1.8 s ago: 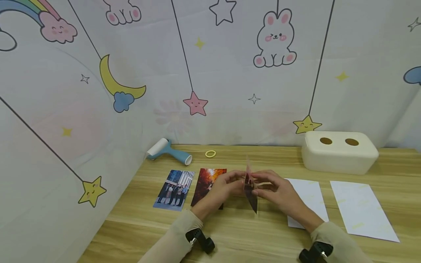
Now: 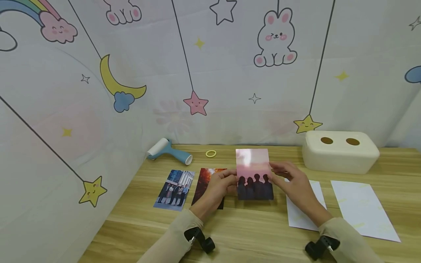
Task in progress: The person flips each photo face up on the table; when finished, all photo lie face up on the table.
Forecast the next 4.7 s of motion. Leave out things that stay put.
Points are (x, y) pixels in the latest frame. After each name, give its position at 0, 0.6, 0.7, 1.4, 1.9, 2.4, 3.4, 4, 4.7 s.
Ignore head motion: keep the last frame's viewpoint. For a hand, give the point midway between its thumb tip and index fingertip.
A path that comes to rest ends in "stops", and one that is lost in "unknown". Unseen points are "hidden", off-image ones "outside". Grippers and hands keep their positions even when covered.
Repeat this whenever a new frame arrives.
pink sky silhouette photo: (254, 175) (255, 174) (255, 175) (255, 182) (255, 186) stops
left hand: (235, 174) (236, 172) (236, 172) (236, 178) (236, 184) (236, 185) (235, 186) (244, 181) (276, 186)
right hand: (264, 169) (265, 169) (265, 170) (263, 177) (261, 182) (261, 183) (259, 185) (270, 179) (306, 176)

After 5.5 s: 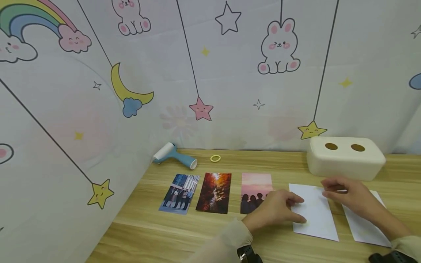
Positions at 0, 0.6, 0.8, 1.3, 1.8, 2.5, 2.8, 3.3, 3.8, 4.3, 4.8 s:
family portrait photo: (313, 210) (313, 210) (313, 210) (314, 210) (313, 202) (313, 203) (314, 208) (310, 206) (306, 201) (302, 196) (301, 195)
left hand: (299, 210) (301, 218) (303, 220) (300, 218) (298, 211) (297, 213) (297, 213) (296, 205) (296, 198) (296, 188) (293, 182)
right hand: (316, 188) (315, 190) (316, 190) (316, 190) (322, 194) (323, 197) (322, 193) (312, 193) (302, 192) (299, 188) (297, 189)

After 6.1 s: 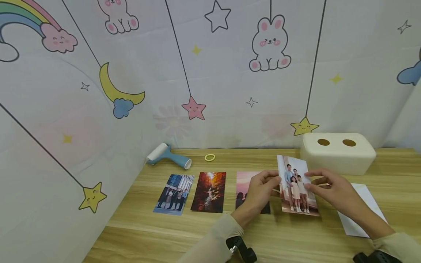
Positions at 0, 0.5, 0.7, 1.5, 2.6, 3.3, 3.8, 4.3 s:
family portrait photo: (297, 186) (297, 187) (298, 188) (296, 190) stops
left hand: (276, 175) (274, 175) (275, 178) (275, 183) (276, 191) (275, 192) (276, 190) (293, 194)
right hand: (299, 179) (301, 180) (302, 180) (302, 184) (302, 187) (301, 188) (301, 187) (317, 180)

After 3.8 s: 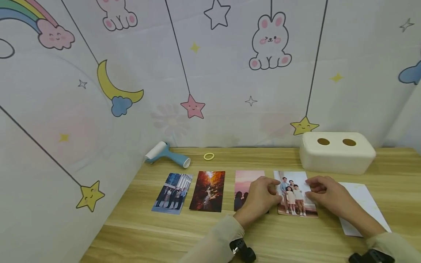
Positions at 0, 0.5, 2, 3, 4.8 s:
left hand: (275, 190) (292, 194) (340, 214) (343, 219) (342, 216)
right hand: (300, 187) (316, 180) (355, 187) (355, 187) unknown

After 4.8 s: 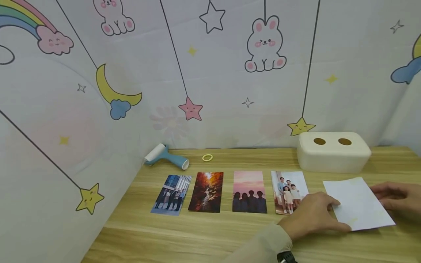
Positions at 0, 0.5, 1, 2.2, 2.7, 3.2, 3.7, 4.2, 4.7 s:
blue sunset landscape photo: (358, 205) (354, 200) (347, 197) (340, 195) (338, 190) (340, 187) (339, 188) stops
left hand: (339, 214) (340, 208) (337, 199) (327, 181) (320, 179) (318, 178) (314, 177) (316, 182) (316, 186)

